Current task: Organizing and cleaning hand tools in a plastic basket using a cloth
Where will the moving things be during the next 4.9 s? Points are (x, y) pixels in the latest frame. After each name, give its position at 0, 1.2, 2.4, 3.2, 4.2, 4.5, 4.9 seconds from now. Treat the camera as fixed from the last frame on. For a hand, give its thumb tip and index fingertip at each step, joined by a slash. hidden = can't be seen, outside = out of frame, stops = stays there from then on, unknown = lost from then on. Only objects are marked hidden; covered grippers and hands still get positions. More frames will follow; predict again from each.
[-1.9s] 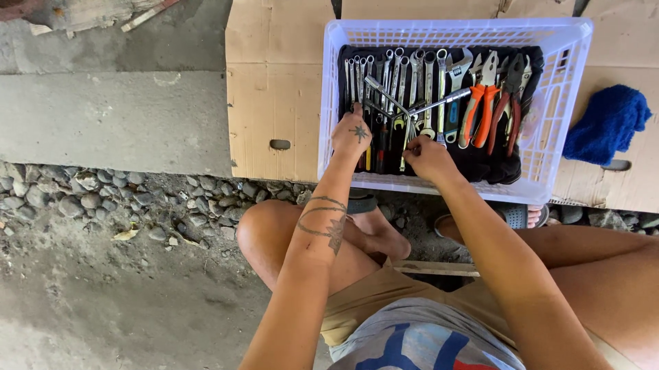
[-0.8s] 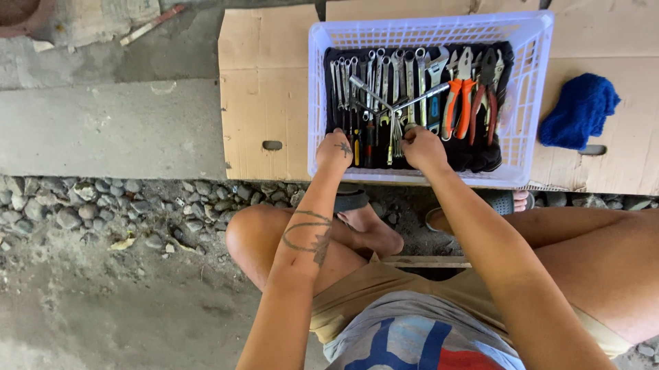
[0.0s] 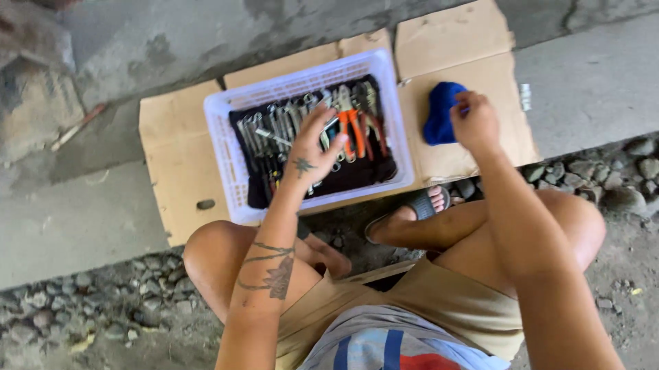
blue cloth: (443, 113) (455, 96) (438, 103) (369, 110) (325, 124) (339, 143) (327, 116)
left hand: (345, 136)/(334, 109) (439, 108)/(430, 79) (431, 102)/(422, 100) (367, 95)/(372, 100) (223, 145)/(211, 115) (294, 144)/(280, 125) (247, 122)/(245, 118)
right hand: (455, 108)/(456, 99) (458, 107)/(469, 83) (460, 98)/(456, 94) (377, 149)/(395, 98) (401, 60)/(386, 54) (365, 91)/(373, 87) (388, 52)/(390, 52)

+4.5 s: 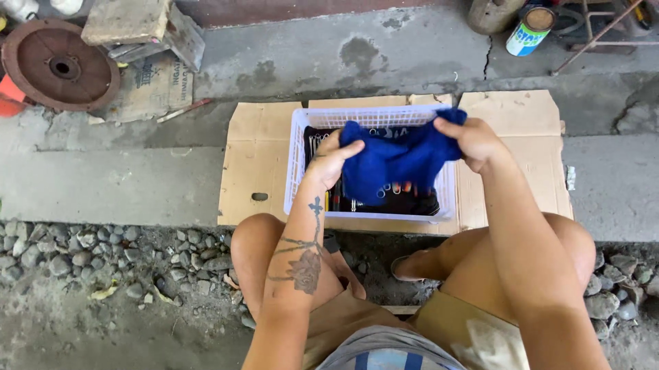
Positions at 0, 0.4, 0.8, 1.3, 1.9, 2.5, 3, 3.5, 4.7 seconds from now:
blue cloth: (399, 157) (396, 133) (396, 126) (397, 123) (399, 135) (400, 126) (396, 128) (405, 149) (391, 148)
left hand: (367, 143)/(357, 130) (335, 119)/(334, 117) (316, 114)/(316, 112) (298, 117)/(298, 123) (301, 109)/(306, 110) (389, 141)/(391, 118) (395, 157)/(394, 132) (393, 138)/(391, 135) (369, 130)/(369, 131)
right hand: (434, 119)/(439, 121) (459, 96)/(460, 98) (475, 103)/(478, 105) (503, 96)/(491, 91) (492, 91)/(497, 112) (410, 136)/(411, 125) (392, 155)/(407, 128) (439, 140)/(440, 127) (413, 136)/(414, 150)

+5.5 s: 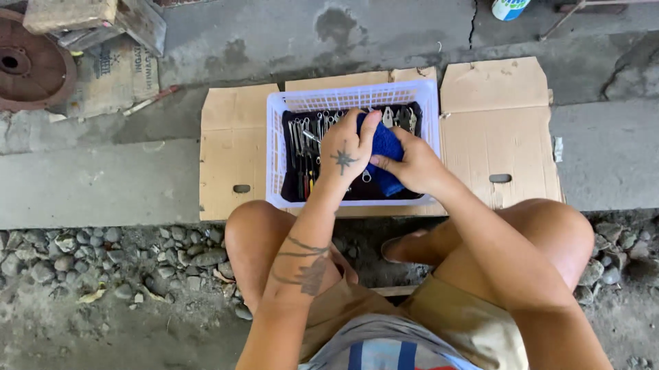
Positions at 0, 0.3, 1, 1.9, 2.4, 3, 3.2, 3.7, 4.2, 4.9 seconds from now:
blue cloth: (384, 151) (392, 158) (458, 137) (459, 126) (468, 126) stops
lavender plastic basket of hand tools: (353, 144) (353, 144) (353, 144) (353, 144) (353, 144) (357, 138) (363, 133) (371, 124) (369, 120) (369, 132)
left hand: (379, 117)/(365, 117) (395, 108)/(383, 119) (400, 109)/(388, 107) (367, 106)/(359, 101) (274, 140)/(256, 144) (276, 147)/(273, 154) (281, 143)/(276, 149) (289, 135)/(287, 143) (306, 123)/(284, 110) (357, 132)/(337, 97)
right hand: (372, 162)/(381, 144) (382, 155)/(389, 147) (458, 130)/(467, 123) (440, 136)/(448, 108) (428, 140)/(438, 140) (434, 135)/(440, 141) (438, 131)/(444, 138) (446, 123)/(454, 128) (438, 120)/(465, 95) (386, 134)/(403, 92)

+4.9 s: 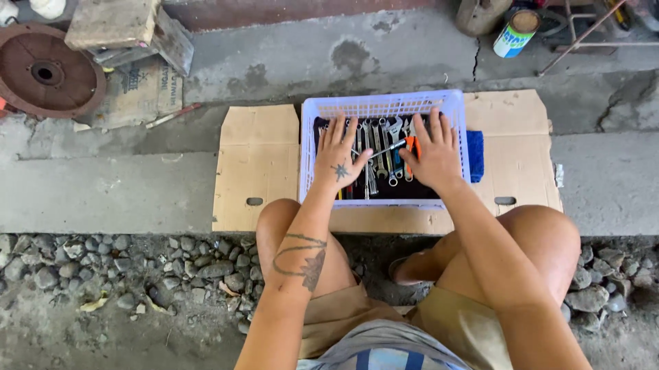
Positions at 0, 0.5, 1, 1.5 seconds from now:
left hand: (373, 149)/(356, 117) (371, 152)/(355, 122) (372, 148)/(348, 116) (299, 141)/(292, 135)
right hand: (399, 153)/(417, 116) (402, 151)/(418, 113) (406, 142)/(420, 111) (490, 120)/(498, 94)

